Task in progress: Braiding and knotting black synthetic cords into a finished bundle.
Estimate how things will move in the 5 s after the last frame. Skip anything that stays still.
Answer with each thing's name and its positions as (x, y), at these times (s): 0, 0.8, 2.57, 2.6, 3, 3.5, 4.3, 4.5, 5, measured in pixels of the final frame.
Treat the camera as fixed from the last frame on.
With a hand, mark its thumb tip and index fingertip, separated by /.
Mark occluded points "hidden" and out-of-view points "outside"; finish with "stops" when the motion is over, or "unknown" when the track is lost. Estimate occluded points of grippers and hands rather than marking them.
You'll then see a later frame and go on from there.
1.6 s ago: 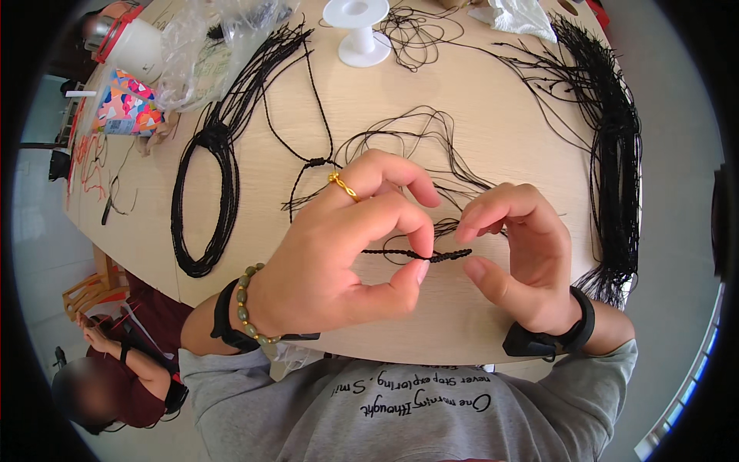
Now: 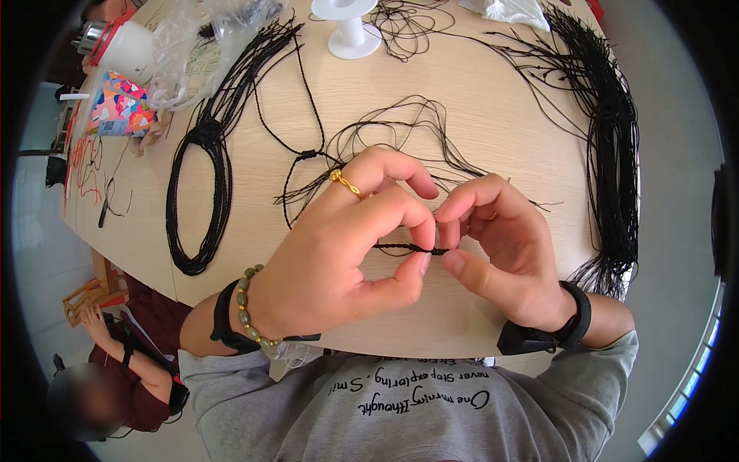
braided black cord: (434, 251) (434, 257) (440, 272) (440, 272) (445, 275) (442, 269) (445, 278) (449, 282) (447, 275)
left hand: (410, 262)/(415, 244) (415, 267)/(422, 251) (420, 278)/(424, 261) (419, 278)/(424, 261) (422, 284)/(429, 267) (419, 278)/(423, 260) (426, 281)/(430, 265) (440, 289)/(438, 272) (444, 291)/(443, 272)
right hand: (450, 266)/(443, 217) (446, 266)/(446, 220) (451, 278)/(485, 230) (452, 278)/(486, 229) (451, 278)/(479, 236) (453, 277)/(482, 242) (453, 285)/(492, 245) (454, 286)/(498, 252) (451, 282)/(492, 246)

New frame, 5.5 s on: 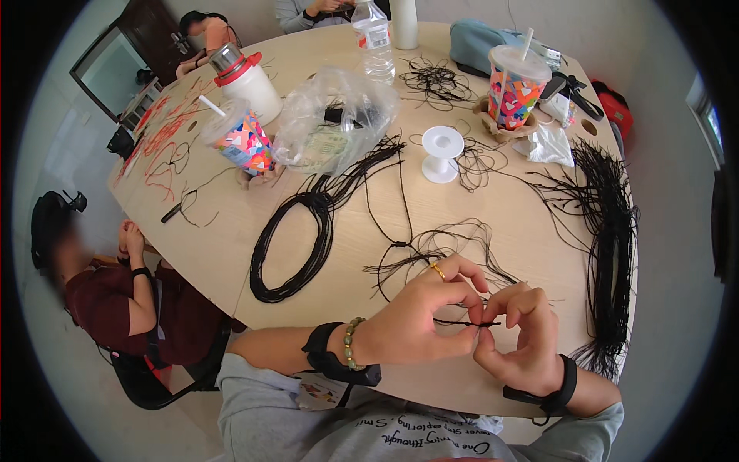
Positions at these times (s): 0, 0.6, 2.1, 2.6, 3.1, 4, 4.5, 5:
braided black cord: (479, 326) (469, 319) (464, 322) (464, 323) (467, 325) (445, 331) (466, 330) (448, 325)
left hand: (471, 337)/(472, 322) (455, 330)/(458, 317) (451, 329)/(453, 317) (454, 332)/(457, 314) (457, 337)/(460, 320) (460, 345)/(462, 332) (461, 345)/(464, 325) (447, 331)/(453, 319)
right hand: (480, 332)/(508, 320) (477, 328)/(503, 310) (476, 328)/(504, 305) (473, 331)/(492, 323) (473, 333)/(490, 326) (464, 345)/(476, 344) (468, 334)/(486, 333) (459, 333)/(487, 306)

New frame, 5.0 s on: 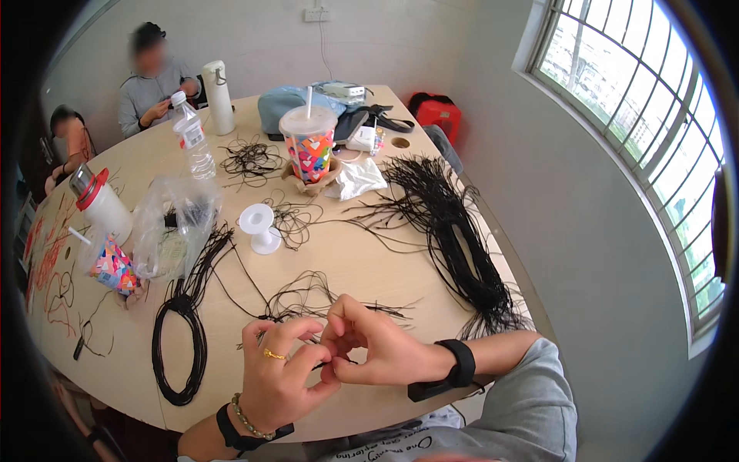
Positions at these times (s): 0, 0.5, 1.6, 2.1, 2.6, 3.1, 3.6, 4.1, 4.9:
braided black cord: (321, 364) (342, 351) (330, 353) (334, 354) (331, 352) (343, 352) (345, 352) (351, 357) (350, 355)
right hand: (334, 366)/(342, 335) (337, 360)/(342, 329) (344, 358)/(351, 323) (349, 358)/(356, 327) (339, 355)/(347, 331) (343, 357)/(350, 334) (342, 359)/(347, 334) (339, 365)/(346, 339) (338, 359)/(349, 334)

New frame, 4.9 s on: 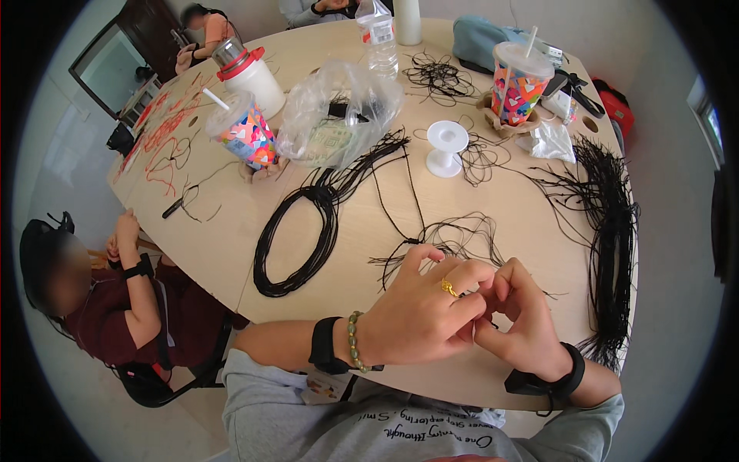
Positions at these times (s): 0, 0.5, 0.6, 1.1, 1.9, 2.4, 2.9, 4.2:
braided black cord: (490, 322) (476, 311) (478, 313) (468, 318) (477, 321) (473, 321) (476, 308) (430, 184)
left hand: (467, 329)/(471, 316) (466, 321)/(471, 310) (466, 323)/(472, 312) (454, 323)/(465, 312) (464, 329)/(471, 316) (464, 328)/(469, 315) (462, 315)/(467, 302) (380, 188)/(382, 179)
right hand: (474, 321)/(501, 300) (474, 317)/(498, 297) (474, 318)/(499, 298) (476, 324)/(496, 301) (487, 326)/(511, 294) (484, 328)/(510, 296) (491, 322)/(503, 288) (521, 280)/(525, 271)

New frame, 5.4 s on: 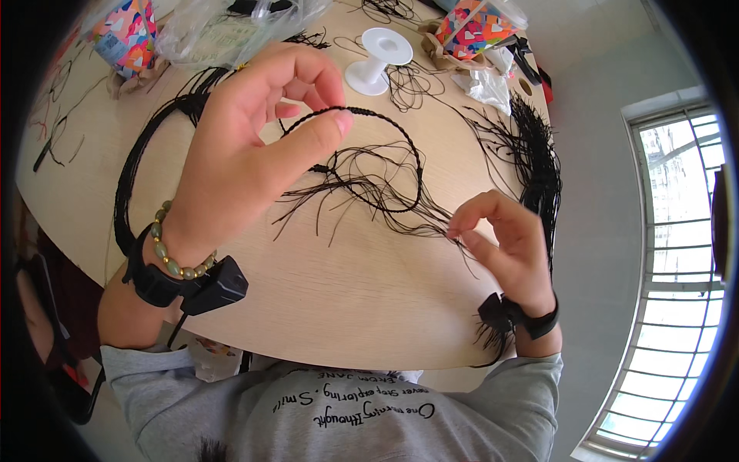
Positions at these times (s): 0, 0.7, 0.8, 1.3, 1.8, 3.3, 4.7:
braided black cord: (375, 114) (414, 230) (414, 228) (406, 221) (405, 221) (391, 184) (412, 217)
thin black thread: (453, 237) (479, 231) (473, 231) (439, 250) (426, 250) (391, 211) (414, 232)
left hand: (335, 127)/(329, 108) (383, 242)/(390, 223) (382, 239)/(389, 220) (380, 231)/(388, 213) (379, 234)/(385, 214) (370, 200)/(370, 176) (399, 252)/(403, 210)
right hand: (460, 239)/(467, 235) (498, 237)/(494, 223) (489, 241)/(485, 226) (458, 264)/(450, 254) (448, 270)/(440, 258) (419, 249)/(389, 175) (434, 248)/(420, 227)

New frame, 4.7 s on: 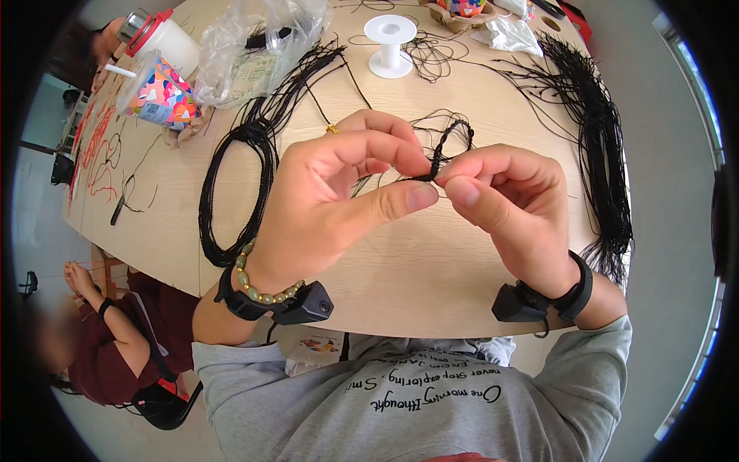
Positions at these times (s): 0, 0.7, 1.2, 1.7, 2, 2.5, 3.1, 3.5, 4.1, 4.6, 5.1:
braided black cord: (433, 171) (437, 191) (438, 179) (417, 96) (408, 82) (410, 84) (412, 85) (417, 87) (423, 97) (430, 112) (430, 120)
thin black thread: (439, 185) (440, 204) (442, 196) (419, 181) (413, 179) (413, 179) (406, 178) (409, 178) (410, 180) stops
left hand: (428, 207)/(426, 168) (422, 224)/(409, 192) (421, 214)/(411, 180) (377, 135)/(373, 118) (363, 122)/(364, 106) (369, 123)/(372, 109) (375, 124)/(371, 107) (375, 123)/(375, 105) (382, 124)/(384, 109) (393, 126)/(390, 119) (395, 132)/(394, 124)
right hand: (459, 195)/(442, 179) (451, 216)/(441, 192) (450, 205)/(436, 191) (440, 199)/(407, 191) (443, 199)/(415, 196) (430, 203)/(422, 210) (424, 225)/(424, 225) (424, 240)/(425, 236) (423, 234)/(425, 234) (422, 237)/(425, 237) (422, 241)/(423, 238)

